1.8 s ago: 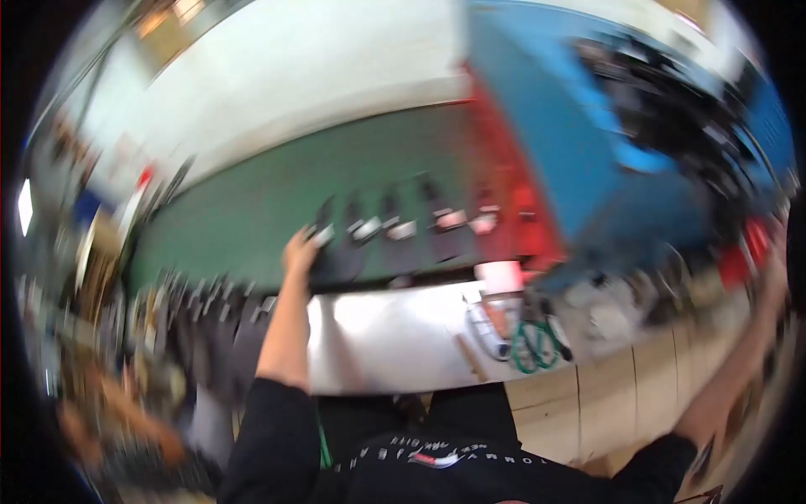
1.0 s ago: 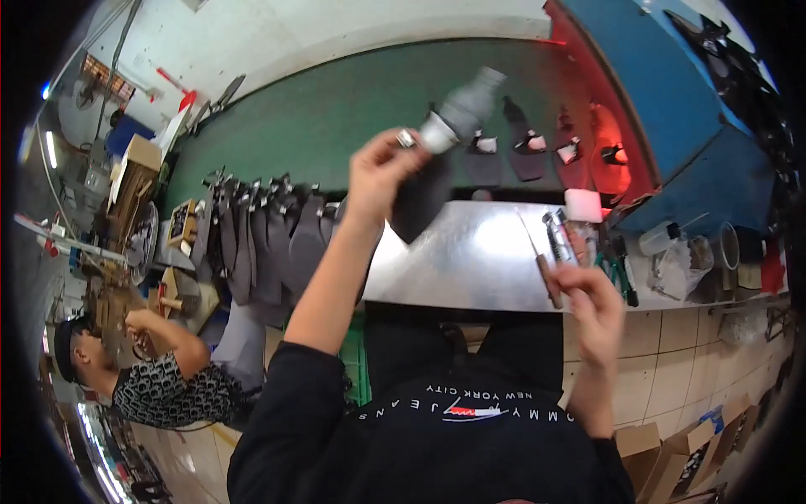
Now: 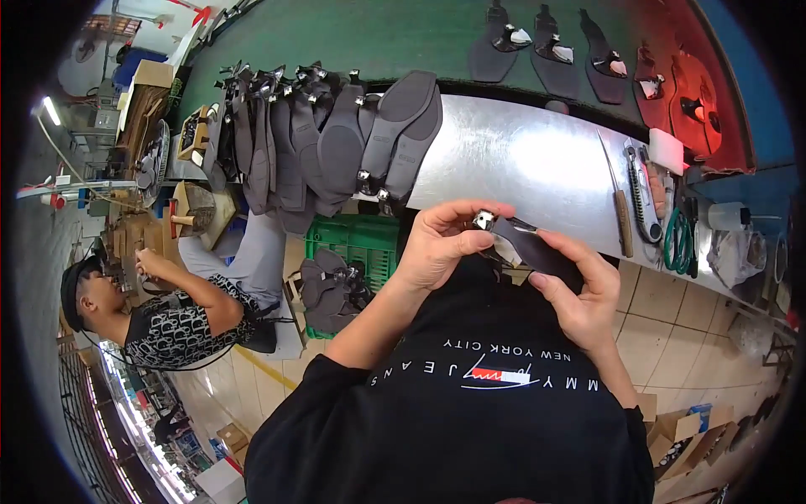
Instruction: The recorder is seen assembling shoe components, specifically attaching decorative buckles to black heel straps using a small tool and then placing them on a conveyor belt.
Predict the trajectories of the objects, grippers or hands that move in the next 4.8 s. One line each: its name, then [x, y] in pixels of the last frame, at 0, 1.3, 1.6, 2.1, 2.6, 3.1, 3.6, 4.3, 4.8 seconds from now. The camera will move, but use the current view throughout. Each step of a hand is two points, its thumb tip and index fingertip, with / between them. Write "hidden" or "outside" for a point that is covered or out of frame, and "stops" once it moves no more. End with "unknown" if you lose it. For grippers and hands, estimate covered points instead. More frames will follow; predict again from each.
dark grey shoe sole: [549, 255] [542, 265] [538, 271] [535, 275] [532, 268] [526, 275] [521, 257] [522, 270] [523, 277]
black heel with metal tip: [496, 234] [493, 238] [494, 246] [505, 255] [501, 248] [500, 251] [497, 243] [487, 257] [484, 266]
left hand: [487, 238]/[496, 207] [482, 252]/[494, 216] [482, 256]/[499, 223] [480, 260]/[512, 233] [481, 255]/[510, 223] [487, 254]/[509, 227] [485, 244]/[504, 219] [484, 234]/[501, 236] [491, 248]/[500, 252]
right hand: [538, 278]/[546, 235] [531, 278]/[536, 236] [526, 278]/[531, 237] [521, 278]/[527, 241] [519, 277]/[522, 249] [510, 289]/[515, 267] [508, 277]/[514, 265] [511, 266]/[526, 263] [511, 270]/[524, 269]

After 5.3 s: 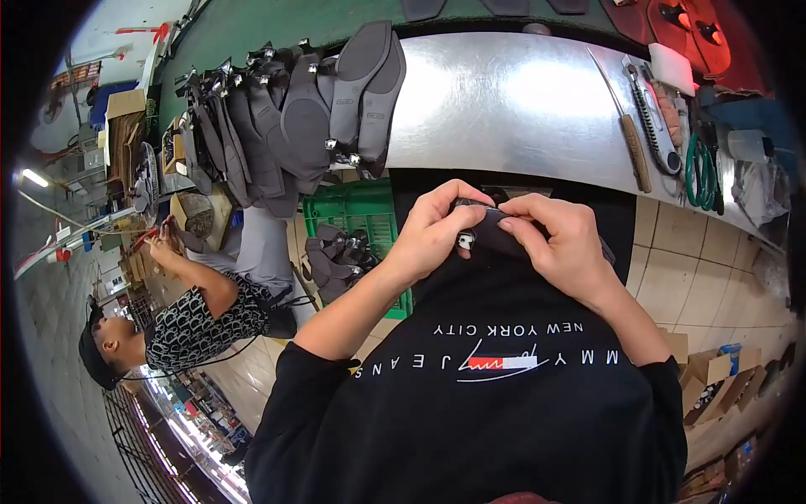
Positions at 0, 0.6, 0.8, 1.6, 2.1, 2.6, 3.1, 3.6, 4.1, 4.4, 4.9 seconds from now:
dark grey shoe sole: [519, 234] [466, 131] [485, 126] [522, 126] [536, 142] [559, 146] [461, 72] [471, 87] [462, 75] [437, 70] [427, 83]
black heel with metal tip: [470, 224] [414, 198] [428, 197] [461, 202] [452, 199] [439, 193] [452, 192] [475, 160] [518, 152] [520, 162] [512, 167]
wooden-handled awl: [627, 122] [616, 102] [597, 111] [516, 186] [521, 198] [469, 235] [490, 200] [489, 203] [539, 192] [525, 199] [529, 184]
left hand: [481, 210]/[488, 205] [405, 181]/[416, 164] [421, 169]/[436, 162] [445, 152]/[466, 164] [394, 152]/[467, 168] [366, 146]/[445, 158] [400, 125]/[456, 136] [432, 120]/[473, 126] [493, 146]/[497, 114] [505, 175]/[494, 121] [491, 173]/[483, 123]
right hand: [510, 221]/[514, 213] [612, 115]/[616, 87] [606, 133]/[607, 106] [520, 197]/[502, 173] [518, 197]/[495, 188] [486, 247]/[478, 245] [500, 212]/[501, 209] [500, 209]/[495, 151] [541, 190]/[524, 148] [527, 199]/[515, 150] [529, 183]/[506, 161]

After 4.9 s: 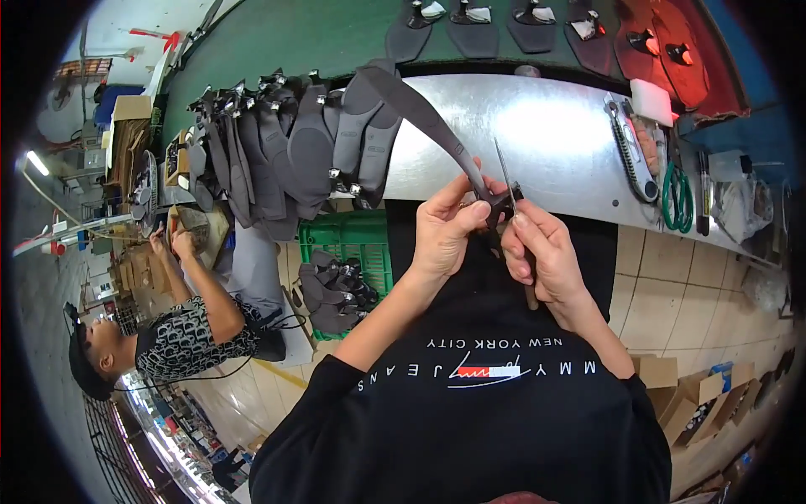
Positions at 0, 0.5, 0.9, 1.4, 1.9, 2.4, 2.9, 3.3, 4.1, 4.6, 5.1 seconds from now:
dark grey shoe sole: [428, 123] [394, 126] stops
black heel with metal tip: [501, 202] [417, 197] stops
wooden-handled awl: [516, 217] [560, 200] [582, 147] [589, 151] [596, 155] [604, 159] stops
dark grey shoe sole: [409, 31] [409, 31] [409, 31] [414, 30] [458, 20] [580, 176] [547, 205] [549, 210] [560, 217] [519, 232] [516, 236]
black heel with metal tip: [426, 14] [426, 14] [426, 14] [416, 16] outside [512, 186] [516, 189] [521, 190] [484, 201] [463, 214] [467, 213]
left hand: [482, 207]/[476, 162] [385, 210]/[427, 212] [394, 36]/[385, 30] [414, 28]/[402, 19] outside [495, 169]/[507, 170] [493, 187]/[507, 172] [500, 184]/[507, 170] [464, 207]/[471, 169] [454, 218]/[453, 185] [458, 220]/[462, 187]
right hand: [516, 216]/[496, 196] [561, 195]/[542, 168] [589, 157]/[580, 126] [593, 169]/[588, 139] [604, 186]/[600, 162] [592, 163]/[585, 142] [528, 195]/[521, 178] [529, 201]/[523, 185] [537, 239]/[570, 207] [519, 259]/[521, 206] [517, 259]/[517, 212]

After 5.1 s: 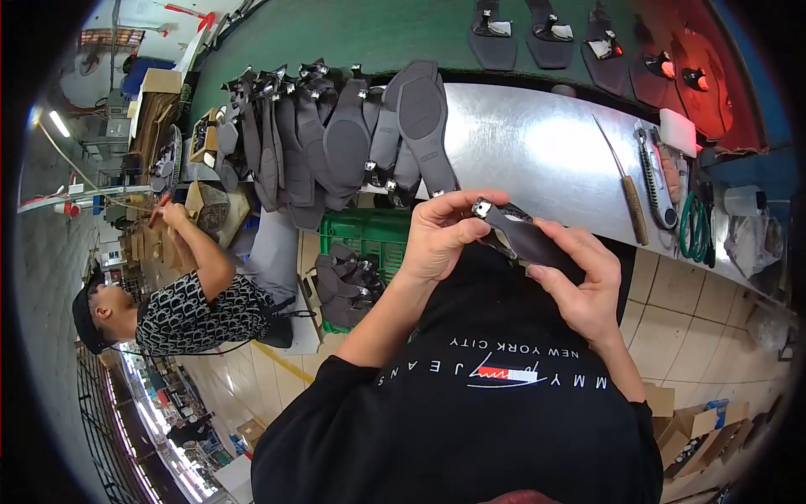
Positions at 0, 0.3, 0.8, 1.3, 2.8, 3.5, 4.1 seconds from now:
dark grey shoe sole: [539, 247] [543, 255] [540, 259] [538, 257] [534, 244] [534, 259] [541, 265]
black heel with metal tip: [495, 219] [497, 224] [494, 232] [501, 248] [506, 223] [493, 246] [494, 259]
left hand: [484, 226]/[491, 194] [490, 235]/[495, 198] [484, 243]/[494, 215] [481, 254]/[501, 231] [497, 230]/[505, 202] [486, 219]/[507, 221] [508, 248]/[512, 242]
right hand: [538, 269]/[543, 224] [537, 270]/[542, 225] [532, 269]/[538, 227] [529, 265]/[531, 229] [520, 267]/[526, 252] [526, 258]/[538, 248] [528, 259]/[540, 255]

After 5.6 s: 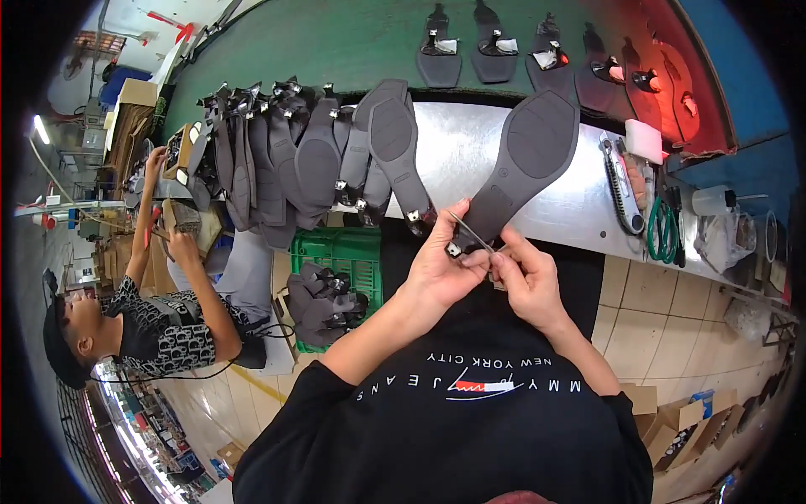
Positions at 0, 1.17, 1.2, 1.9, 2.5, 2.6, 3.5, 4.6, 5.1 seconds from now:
dark grey shoe sole: [397, 149] [397, 149] [397, 149] [397, 149] [397, 149] [397, 149] [397, 149] [343, 122] hidden
black heel with metal tip: [418, 220] [418, 220] [418, 220] [418, 220] [418, 220] [418, 220] hidden [412, 178] hidden
wooden-handled awl: [491, 251] [457, 276] [456, 275] [477, 262] [500, 232] [505, 232] [513, 152] [429, 84] [555, 149]
dark grey shoe sole: [519, 170] [504, 134] [485, 124] [465, 149] [483, 159] [485, 160] [477, 154] [349, 101] hidden
black heel with metal tip: [458, 246] [441, 235] [442, 235] [451, 243] [477, 218] [482, 227] [496, 250] [432, 156] hidden
stacked pair of grey heeled soles: [363, 166] [363, 166] [363, 166] [363, 166] [363, 166] [363, 166] [363, 166] [320, 146] hidden
left hand: [462, 202]/[467, 212] [399, 176]/[449, 204] [403, 175]/[452, 197] [429, 169]/[459, 192] [459, 175]/[487, 201] [476, 182]/[490, 210] [449, 188]/[444, 198] [318, 119]/[316, 102] [189, 157]/[196, 142]
right hand: [496, 259]/[495, 218] [477, 274]/[474, 269] [479, 274]/[475, 269] [485, 274]/[492, 276] [482, 253]/[488, 214] [480, 249]/[488, 206] [486, 148]/[483, 140] [429, 81]/[425, 53] [552, 145]/[544, 129]

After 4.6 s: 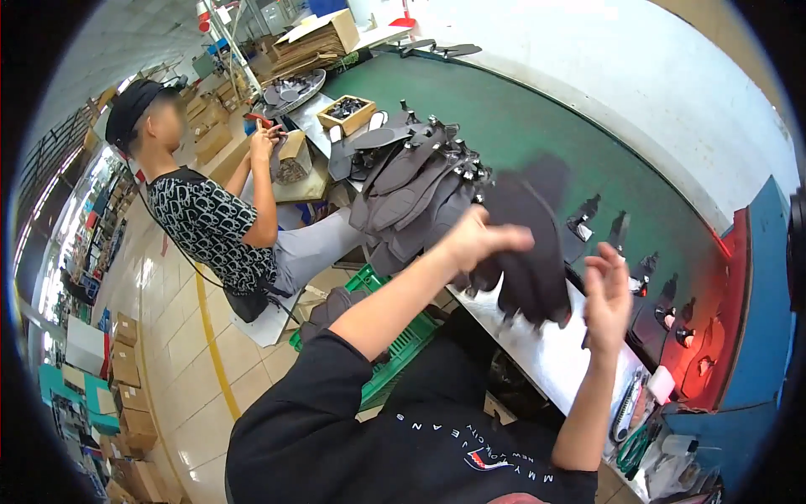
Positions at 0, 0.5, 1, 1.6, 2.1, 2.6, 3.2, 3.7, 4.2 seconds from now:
wooden-handled awl: [603, 283] [615, 357] [623, 378] [623, 396] stops
dark grey shoe sole: [577, 234] [577, 234] [577, 234] [601, 241] [616, 390] [569, 404] [560, 409] [558, 408] [552, 411]
black heel with metal tip: [581, 229] [581, 229] [581, 229] [605, 224] [571, 386] [543, 379] stops
left hand: [518, 233]/[519, 216] [362, 128]/[376, 124] [569, 219]/[563, 196] [593, 238]/[592, 225] [558, 397]/[575, 379] [531, 381]/[548, 364] [532, 382]/[547, 362] [529, 386]/[546, 367] [524, 387]/[553, 375]
right hand: [592, 272]/[601, 251] [610, 352]/[612, 339] [617, 389]/[626, 376] [622, 395]/[630, 385] [623, 399]/[619, 369] [554, 421]/[578, 402] [549, 423]/[572, 397] stops

